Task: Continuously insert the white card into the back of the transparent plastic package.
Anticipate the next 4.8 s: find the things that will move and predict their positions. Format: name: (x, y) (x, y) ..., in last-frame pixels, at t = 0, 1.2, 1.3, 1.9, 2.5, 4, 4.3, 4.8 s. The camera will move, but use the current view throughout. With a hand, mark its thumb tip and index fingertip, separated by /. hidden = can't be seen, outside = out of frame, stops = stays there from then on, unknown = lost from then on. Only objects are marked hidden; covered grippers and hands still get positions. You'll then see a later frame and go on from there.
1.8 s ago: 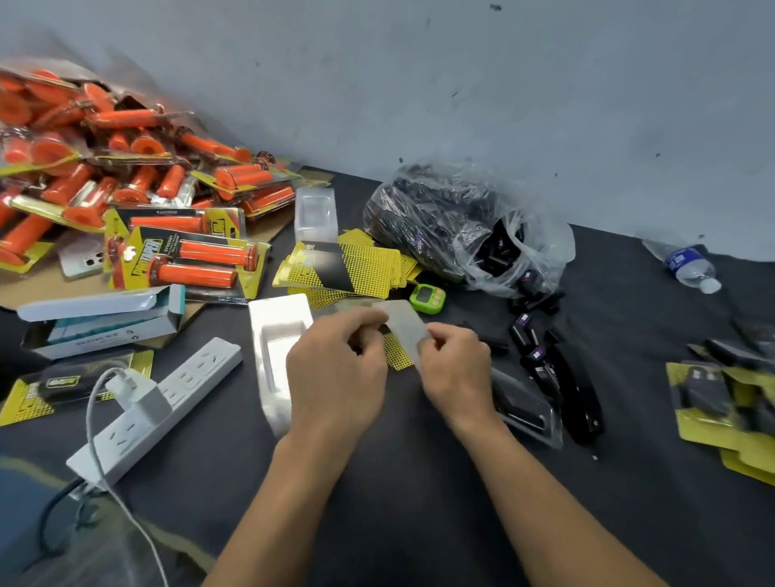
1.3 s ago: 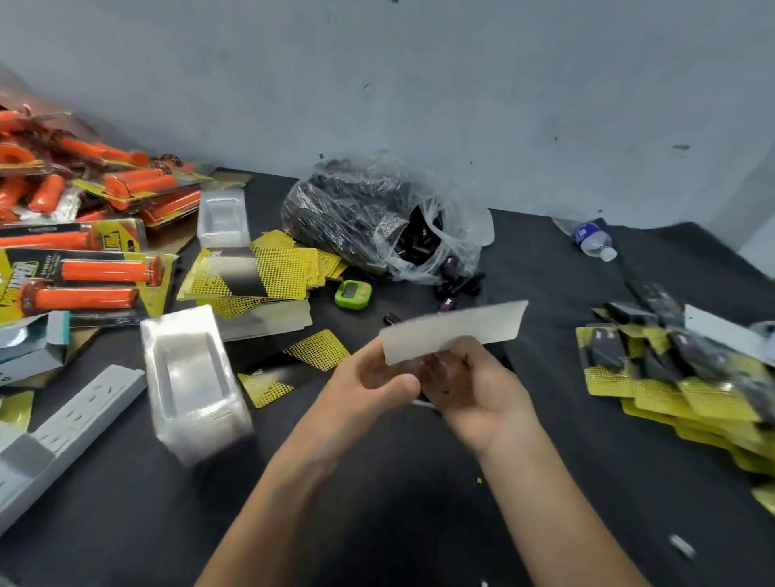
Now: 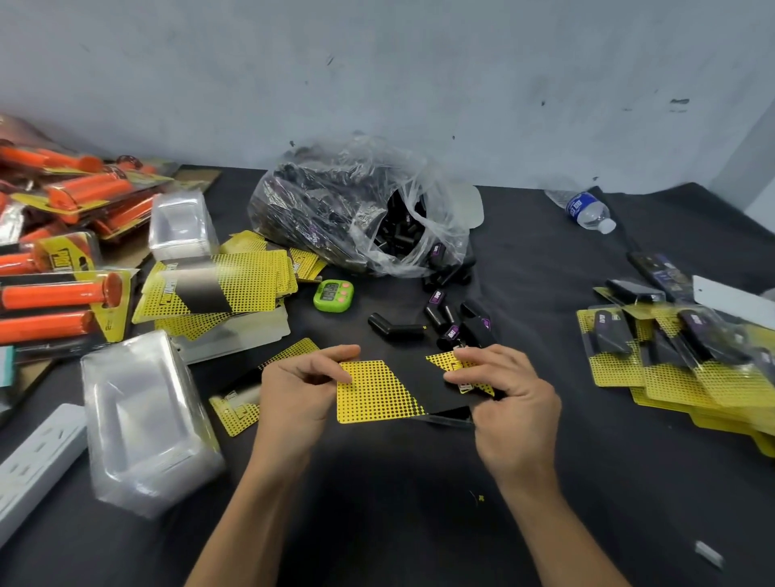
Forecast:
yellow backing card with white back: (409, 385) (324, 375) (331, 375) (358, 383) (384, 387) (409, 400) (414, 405) (420, 390)
clear plastic blister shell: (451, 415) (415, 395) (415, 395) (429, 394) (442, 395) hidden hidden hidden
left hand: (352, 384)/(356, 384) (284, 359)/(290, 348) (288, 359)/(294, 346) (326, 375)/(341, 376) (353, 383)/(360, 384) (376, 384)/(363, 346) (384, 399)/(383, 368) (367, 381)/(383, 375)
right hand: (483, 411)/(448, 372) (444, 423)/(431, 392) (446, 421)/(431, 392) (444, 424)/(429, 393) (434, 426)/(435, 380) (431, 443)/(450, 354) (446, 441)/(455, 357) (469, 397)/(471, 403)

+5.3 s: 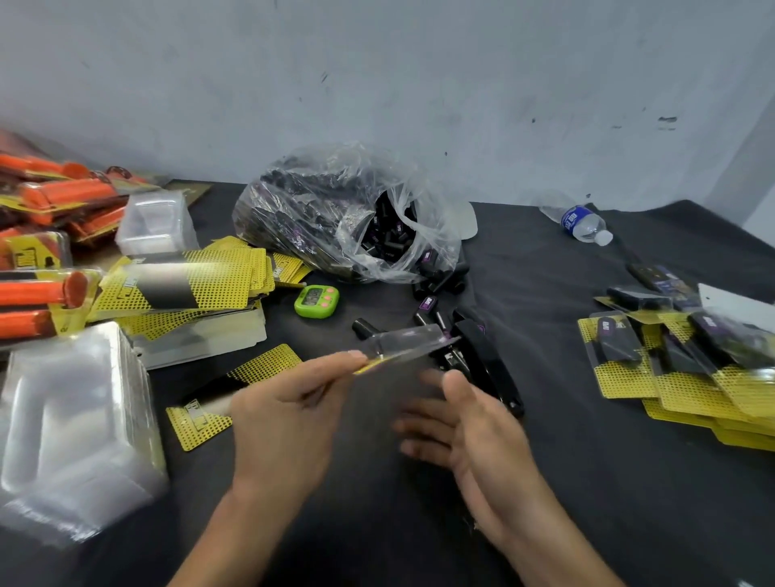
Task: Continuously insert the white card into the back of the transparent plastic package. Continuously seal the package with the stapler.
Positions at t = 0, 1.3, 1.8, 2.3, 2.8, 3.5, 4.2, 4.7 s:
yellow backing card with white back: (400, 352) (390, 323) (364, 307) (359, 289) (376, 289) (388, 299) (388, 299) (396, 305)
clear plastic blister shell: (404, 344) (388, 321) (363, 304) (357, 286) (373, 288) (387, 298) (386, 298) (392, 302)
black angled tool with purple label: hidden (383, 320) (354, 301) (349, 285) (363, 294) (377, 307) (376, 303) (385, 309)
black stapler: (487, 363) (467, 361) (427, 387) (407, 392) (412, 390) (417, 389) (417, 390) (431, 417)
left hand: (351, 371)/(366, 356) (374, 364)/(370, 349) (359, 347)/(351, 335) (363, 335)/(371, 320) (375, 341)/(380, 328) (385, 351)/(392, 338) (386, 353)/(395, 340) (391, 356)/(395, 348)
right hand: (445, 376)/(412, 385) (488, 346)/(490, 376) (403, 404)/(446, 348) (381, 426)/(393, 367) (382, 417)/(398, 370) (388, 402)/(402, 367) (391, 399)/(403, 366) (405, 387)/(406, 369)

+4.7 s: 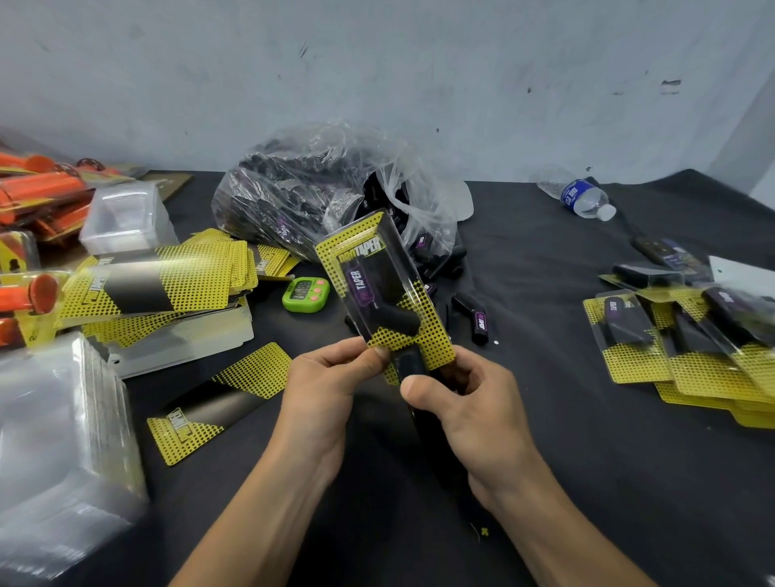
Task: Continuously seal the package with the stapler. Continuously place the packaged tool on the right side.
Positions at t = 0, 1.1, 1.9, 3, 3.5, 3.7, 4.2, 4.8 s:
yellow backing card with white back: (384, 297) (411, 315) (537, 303) (663, 338) (619, 334) stops
clear plastic blister shell: (384, 292) (410, 310) (512, 300) (614, 330) (605, 336) stops
black angled tool with purple label: (377, 300) (402, 303) (517, 294) (623, 322) (596, 321) stops
black stapler: (432, 418) (474, 424) stops
left hand: (386, 351)/(390, 341) (414, 371)/(418, 344) (530, 374)/(529, 310) (595, 348)/(625, 342) (265, 229)/(295, 225) (24, 250)/(72, 221) (66, 241)/(60, 226) (42, 223)/(40, 237)
right hand: (402, 386)/(403, 364) (439, 352)/(440, 344) (549, 349)/(544, 358) (620, 414)/(609, 411) (320, 326)/(293, 327) (186, 295)/(164, 296) (136, 227)/(136, 216) (98, 209)/(115, 226)

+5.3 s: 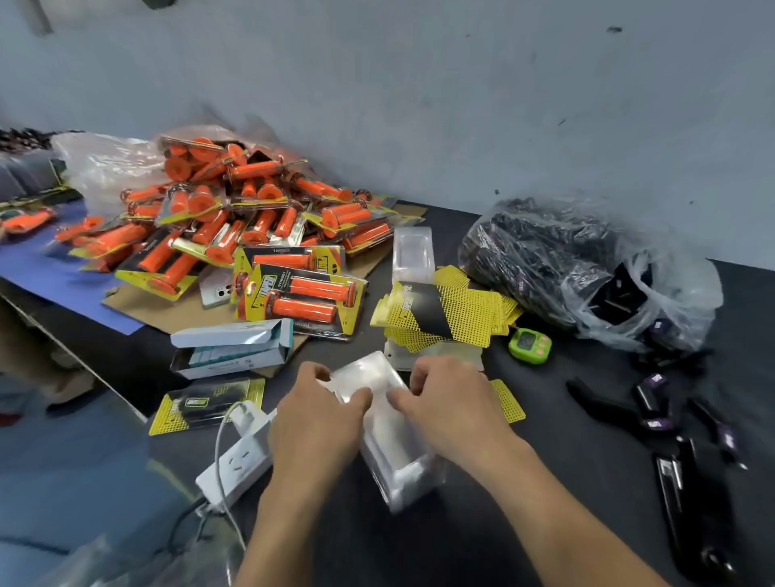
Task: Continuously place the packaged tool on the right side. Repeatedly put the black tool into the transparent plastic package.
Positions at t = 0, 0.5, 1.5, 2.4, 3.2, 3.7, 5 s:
black stapler: (699, 508) (699, 508) hidden outside outside stops
clear plastic blister shell: (380, 411) (381, 397) (605, 472) (582, 474) (603, 486) (622, 492) (619, 495)
black angled tool with purple label: (656, 424) (656, 424) (656, 424) (656, 424) (667, 400) (628, 463) (599, 489)
left hand: (364, 387)/(329, 373) (358, 357)/(327, 340) (559, 448)/(543, 409) (523, 427)/(527, 401) (553, 418)/(555, 404) (602, 454)/(608, 410) (567, 508)/(575, 425)
right hand: (387, 382)/(416, 396) (381, 368)/(413, 382) (675, 478)/(674, 448) outside (687, 414)/(667, 396) (653, 489)/(648, 468) (599, 425)/(572, 424)

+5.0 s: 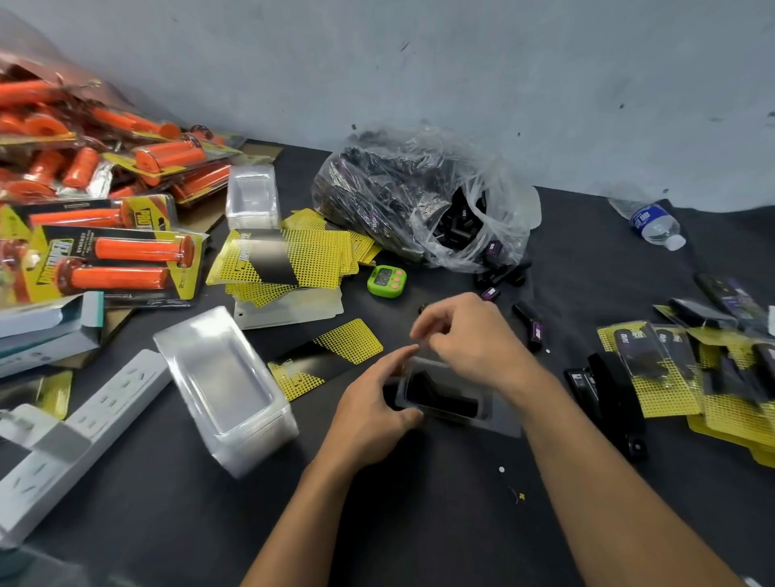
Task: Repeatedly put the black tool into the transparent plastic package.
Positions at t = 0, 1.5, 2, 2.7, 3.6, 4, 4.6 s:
clear plastic blister shell: (455, 397) (473, 393) (470, 381) (457, 377) (474, 370) (496, 346) (482, 371)
black angled tool with purple label: (441, 396) (482, 373) (482, 374) (505, 373) (452, 383) (472, 361) (489, 354)
left hand: (417, 419)/(420, 346) (448, 371)/(459, 354) (445, 360)/(456, 337) (439, 347)/(456, 329) (446, 340)/(463, 331) (504, 363)/(491, 319) (482, 376)/(503, 353)
right hand: (436, 341)/(412, 345) (501, 362)/(451, 372) (504, 353)/(454, 352) (481, 381)/(488, 383) (453, 385)/(449, 371) (480, 345)/(495, 340) (506, 338)/(501, 335)

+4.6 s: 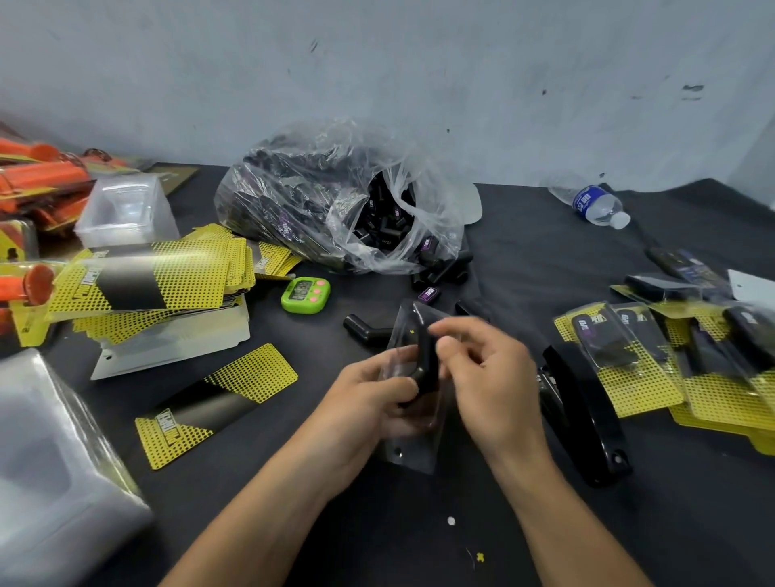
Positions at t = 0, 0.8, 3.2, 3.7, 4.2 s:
clear plastic blister shell: (418, 385) (434, 390) hidden hidden (357, 342)
black angled tool with purple label: (423, 361) (432, 370) hidden hidden (361, 347)
yellow backing card with white back: (217, 405) (217, 405) (201, 413) (196, 427) (392, 324)
left hand: (421, 391)/(442, 358) (426, 371)/(459, 353) unknown
right hand: (441, 338)/(433, 334) (451, 348)/(473, 317) (227, 390)/(197, 384) (226, 400)/(207, 392) (414, 325)/(410, 274)

